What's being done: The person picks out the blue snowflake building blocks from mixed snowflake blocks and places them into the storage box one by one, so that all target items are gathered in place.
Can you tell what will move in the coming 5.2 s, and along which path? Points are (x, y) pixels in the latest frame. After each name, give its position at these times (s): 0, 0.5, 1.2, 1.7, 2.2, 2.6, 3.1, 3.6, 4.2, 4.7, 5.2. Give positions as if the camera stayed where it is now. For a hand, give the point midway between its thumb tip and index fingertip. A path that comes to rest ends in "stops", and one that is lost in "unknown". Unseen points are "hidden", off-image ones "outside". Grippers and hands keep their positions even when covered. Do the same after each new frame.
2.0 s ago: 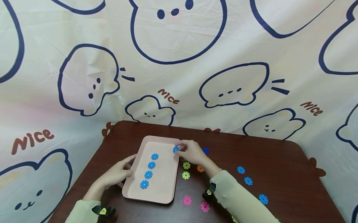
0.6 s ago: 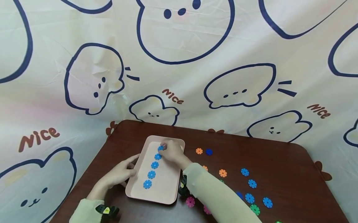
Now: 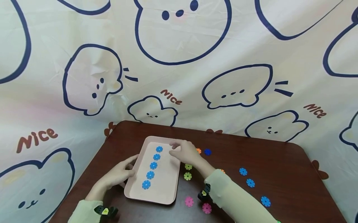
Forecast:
blue snowflake block: (243, 172) (243, 172) (243, 172) (243, 172) (244, 171) (243, 171) (243, 171) (234, 168) (203, 172) (181, 178) (167, 186)
right hand: (166, 147) (190, 152) (227, 159) (237, 167) (239, 171) (239, 171) (238, 171) (229, 168) (198, 172) (175, 178) (162, 188)

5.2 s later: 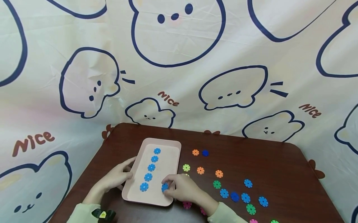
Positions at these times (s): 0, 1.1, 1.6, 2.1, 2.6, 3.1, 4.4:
blue snowflake block: (224, 193) (224, 193) (224, 193) (224, 193) (224, 193) (224, 193) (212, 187)
right hand: (160, 189) (174, 182) (196, 182) (213, 185) (218, 190) (219, 193) (207, 186)

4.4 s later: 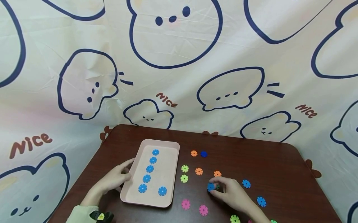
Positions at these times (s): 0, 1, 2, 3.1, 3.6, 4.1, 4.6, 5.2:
blue snowflake block: (211, 187) (172, 178) (164, 180) stops
right hand: (205, 187) (167, 179) (159, 180) (195, 174) (219, 175) (238, 178) (241, 182) (242, 182)

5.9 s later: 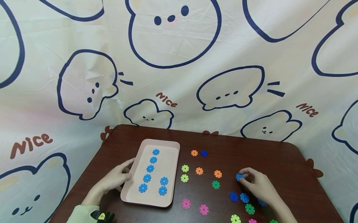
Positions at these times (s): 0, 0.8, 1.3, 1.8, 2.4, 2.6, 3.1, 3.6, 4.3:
blue snowflake block: (240, 177) (209, 170) (186, 168) (169, 169) (166, 171) stops
right hand: (235, 176) (205, 170) (182, 168) (164, 169) (161, 170) (163, 169) (171, 169) (192, 171) (226, 180)

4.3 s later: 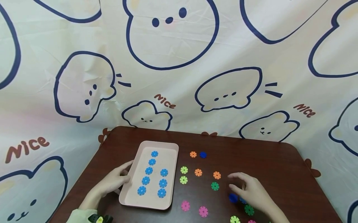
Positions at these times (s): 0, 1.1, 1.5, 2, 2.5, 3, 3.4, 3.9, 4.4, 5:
blue snowflake block: (243, 200) (244, 198) (245, 198) (243, 195) (226, 181) (200, 171) (181, 164) (170, 162) (166, 163) (166, 163)
right hand: (225, 182) (238, 198) (239, 198) (239, 193) (222, 181) (196, 171) (178, 164) (165, 161) (162, 163) (173, 161)

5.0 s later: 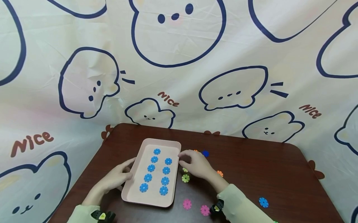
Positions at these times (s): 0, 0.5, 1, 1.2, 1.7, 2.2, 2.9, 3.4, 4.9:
blue snowflake block: (263, 202) (263, 202) (263, 202) (263, 202) (263, 202) (264, 201) (267, 202) (270, 203) (196, 158)
right hand: (175, 159) (195, 161) (222, 166) (234, 171) (251, 188) (256, 198) (257, 201) (258, 202) (192, 159)

